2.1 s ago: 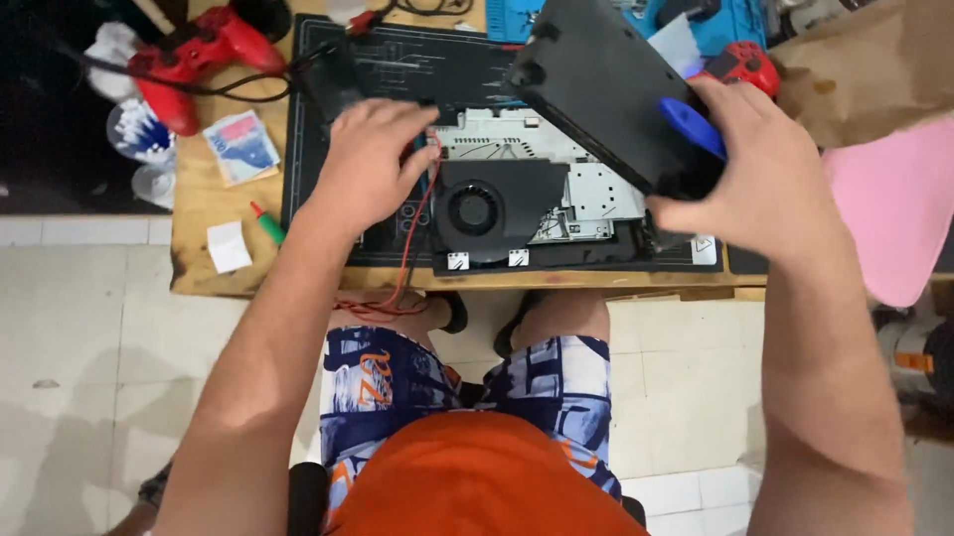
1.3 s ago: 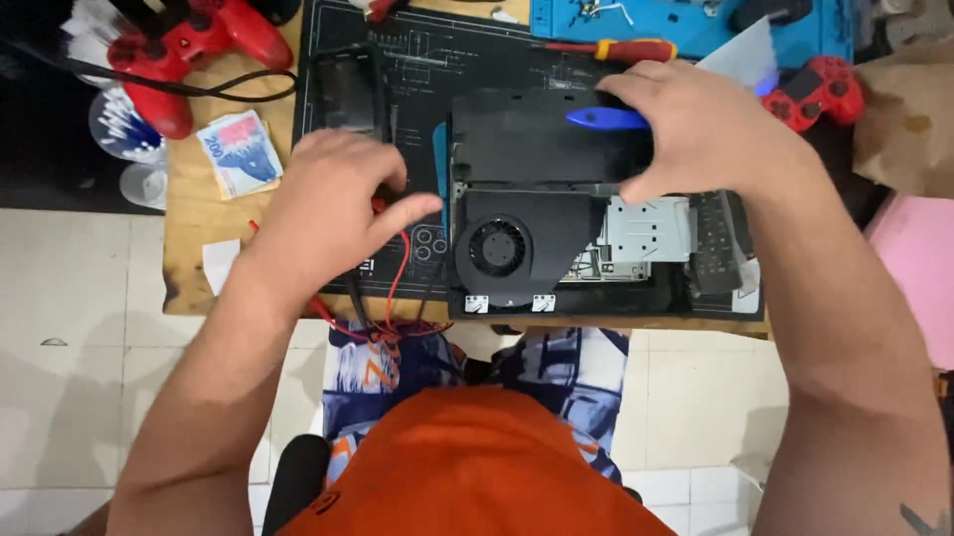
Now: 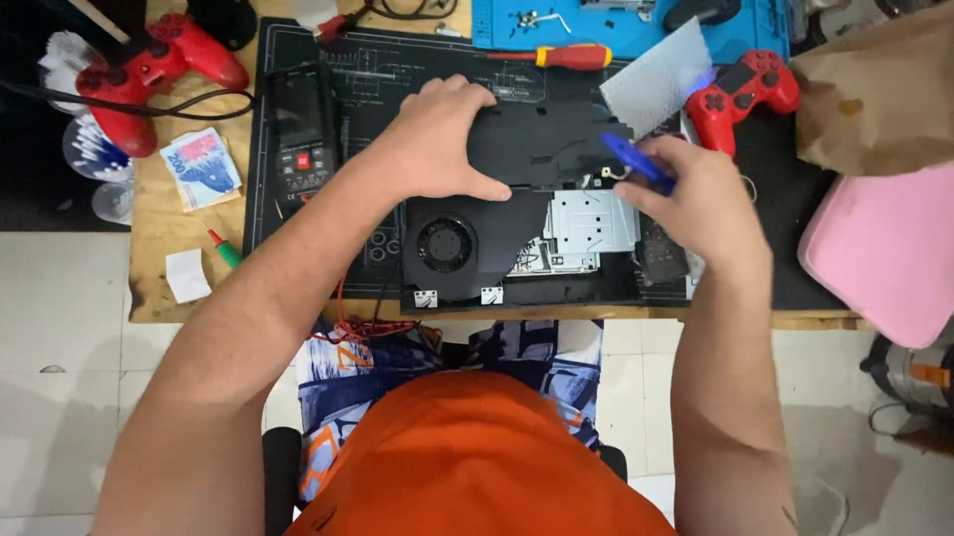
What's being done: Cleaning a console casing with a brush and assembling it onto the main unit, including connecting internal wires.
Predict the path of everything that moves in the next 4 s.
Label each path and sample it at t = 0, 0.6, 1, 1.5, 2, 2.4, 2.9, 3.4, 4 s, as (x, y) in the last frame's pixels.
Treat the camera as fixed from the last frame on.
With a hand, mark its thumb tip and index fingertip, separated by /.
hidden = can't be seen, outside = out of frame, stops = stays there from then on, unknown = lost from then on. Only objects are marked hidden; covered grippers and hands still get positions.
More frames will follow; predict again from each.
blue-handled brush: (644, 165) (640, 181) (647, 157) (642, 166) (633, 167) (621, 174) (624, 163) stops
right hand: (618, 191)/(635, 157) (610, 192)/(612, 189) (629, 168)/(628, 152) (632, 183)/(625, 145) (630, 189)/(624, 142) (620, 197)/(628, 141) (626, 193)/(614, 135) (623, 187)/(621, 131) (618, 192)/(624, 133)

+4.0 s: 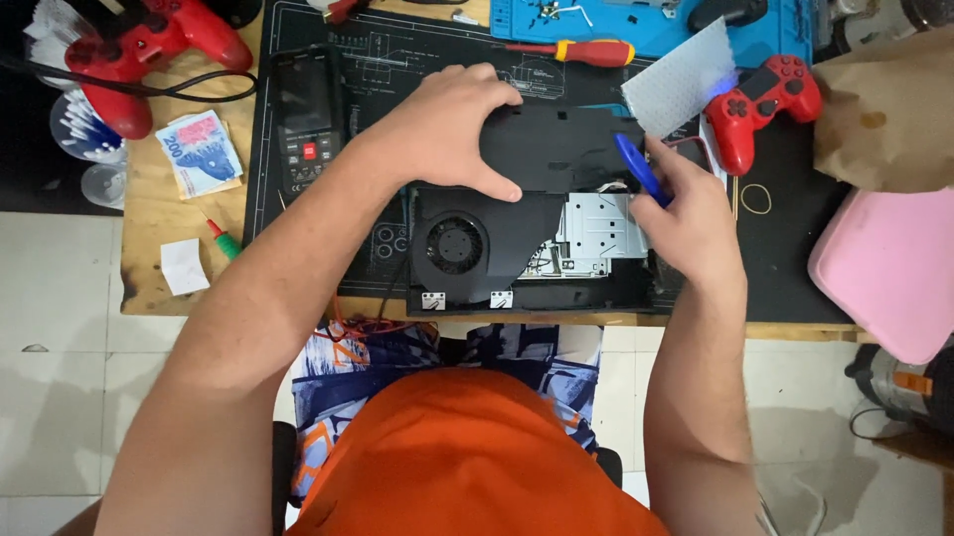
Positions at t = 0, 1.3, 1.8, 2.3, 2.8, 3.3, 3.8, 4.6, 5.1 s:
blue-handled brush: (645, 173) (676, 139) (689, 147) (667, 153) (659, 154) (676, 157) (666, 142) (674, 137) (666, 127)
left hand: (514, 202)/(520, 105) (543, 163)/(548, 101) (582, 217)/(602, 180) (592, 230)/(594, 185) (592, 227)/(600, 181) (584, 226)/(592, 188) (589, 222)/(633, 169) (593, 224)/(622, 182) (595, 223)/(620, 182)
right hand: (637, 199)/(646, 137) (643, 159)/(651, 149) (661, 178)/(661, 171) (655, 174)/(657, 170) (641, 175)/(652, 170) (647, 176)/(653, 163) (653, 160)/(647, 158) (655, 166)/(652, 150) (658, 156)/(658, 166)

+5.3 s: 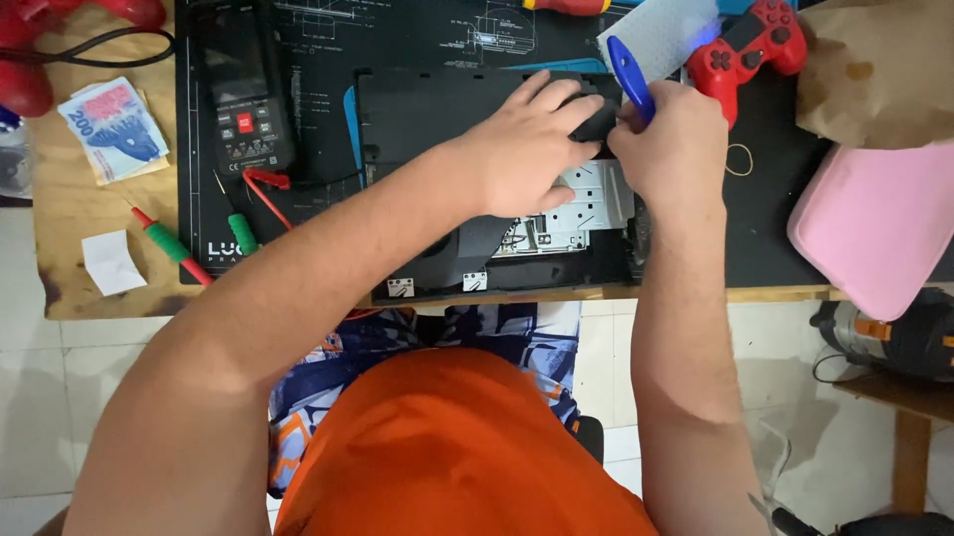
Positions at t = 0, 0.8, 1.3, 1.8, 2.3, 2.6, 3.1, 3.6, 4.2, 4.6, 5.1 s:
blue-handled brush: (634, 83) (643, 106) (645, 111) (638, 97) (614, 73) (632, 75) (738, 176) (747, 204) stops
left hand: (571, 196)/(596, 150) (596, 161)/(616, 108) (594, 159)/(613, 108) (595, 162)/(613, 107) (592, 161)/(612, 104) (576, 176)/(607, 112) (422, 273)/(413, 286) (412, 325)/(360, 231) (393, 310)/(350, 221) (393, 318)/(347, 227) (419, 326)/(362, 228)
right hand: (632, 119)/(638, 130) (627, 129)/(627, 119) (625, 125)/(630, 122) (625, 121)/(624, 122) (632, 115)/(659, 120) (644, 106)/(654, 106) (742, 199)/(754, 179) (637, 284)/(673, 252) (601, 324)/(632, 274) (615, 301)/(647, 271) (584, 303)/(631, 250)

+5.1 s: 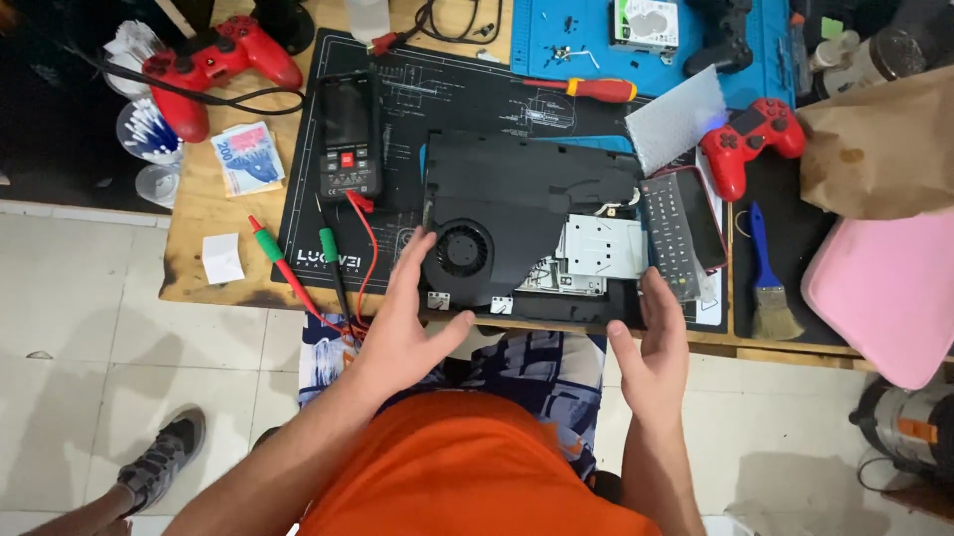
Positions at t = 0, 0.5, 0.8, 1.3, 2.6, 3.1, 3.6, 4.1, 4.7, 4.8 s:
black power supply casing: (531, 176) (531, 176) (531, 176) (531, 176) (531, 176) (528, 175) (539, 170) (550, 191) (545, 198) (544, 197)
black power cable: hidden hidden hidden (449, 41) (481, 55) (474, 81) (475, 52) (499, 23) (486, 29) (479, 33)
left hand: (469, 320)/(432, 234) (452, 236)/(455, 181) (427, 74)/(415, 69) (416, 44)/(415, 2) (469, 145)/(436, 115) (469, 172)/(441, 135) (475, 175)/(454, 112) (476, 195)/(455, 120) (471, 203)/(450, 125) (468, 203)/(446, 125)
right hand: (612, 322)/(654, 279) (624, 272)/(639, 246) (522, 140)/(520, 125) (461, 63)/(466, 45) (476, 92)/(473, 78) (467, 122)/(459, 109) (460, 100)/(465, 96) (476, 87)/(490, 81) (454, 114)/(474, 105) (447, 120)/(466, 109)

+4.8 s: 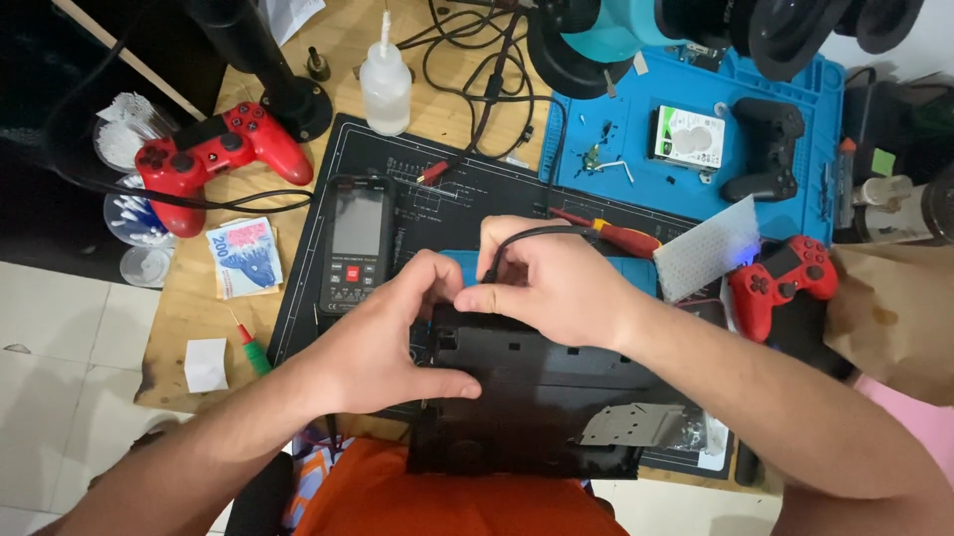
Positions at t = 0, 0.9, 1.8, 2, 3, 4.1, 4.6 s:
black power supply casing: (555, 362) (555, 335) (534, 316) stops
open game console: (540, 400) (540, 391) (532, 384) (534, 381) (536, 374) (535, 384) (535, 384)
black power cable: (507, 243) (480, 228) (501, 166) (476, 208) (446, 216) stops
short white wire: (619, 164) (619, 164) (619, 164) (619, 164) hidden (673, 189) (668, 289)
left hand: (472, 391)/(458, 296) (463, 359)/(448, 280) (459, 334)/(446, 278) (462, 329)/(449, 270) (462, 313)/(450, 268) (595, 154)/(598, 143) (624, 285)/(664, 272)
right hand: (459, 302)/(481, 285) (491, 265)/(493, 263) (450, 238)/(506, 268) (459, 237)/(466, 250) (559, 197)/(553, 196) (672, 197)/(665, 203) (663, 294)/(658, 292)

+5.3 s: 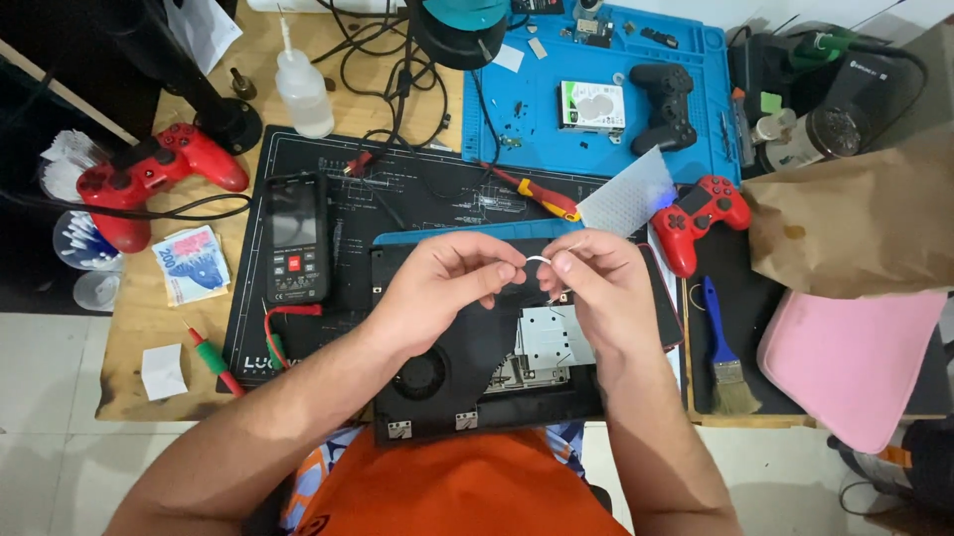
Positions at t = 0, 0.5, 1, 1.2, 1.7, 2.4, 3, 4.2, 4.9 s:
short white wire: (538, 259) (543, 262) (549, 266) (542, 265) (530, 299) (520, 292) stops
left hand: (514, 270)/(527, 258) (515, 281)/(527, 273) (513, 285)/(526, 276) (504, 284)/(519, 251) (514, 293)/(509, 292) (502, 290)/(505, 299) (498, 291)/(507, 295) (501, 289)/(503, 297) (493, 293)/(498, 302)
right hand: (552, 257)/(546, 251) (559, 261)/(546, 257) (566, 261)/(547, 259) (566, 263)/(547, 261) (527, 302)/(533, 344) (519, 294)/(517, 304) stops

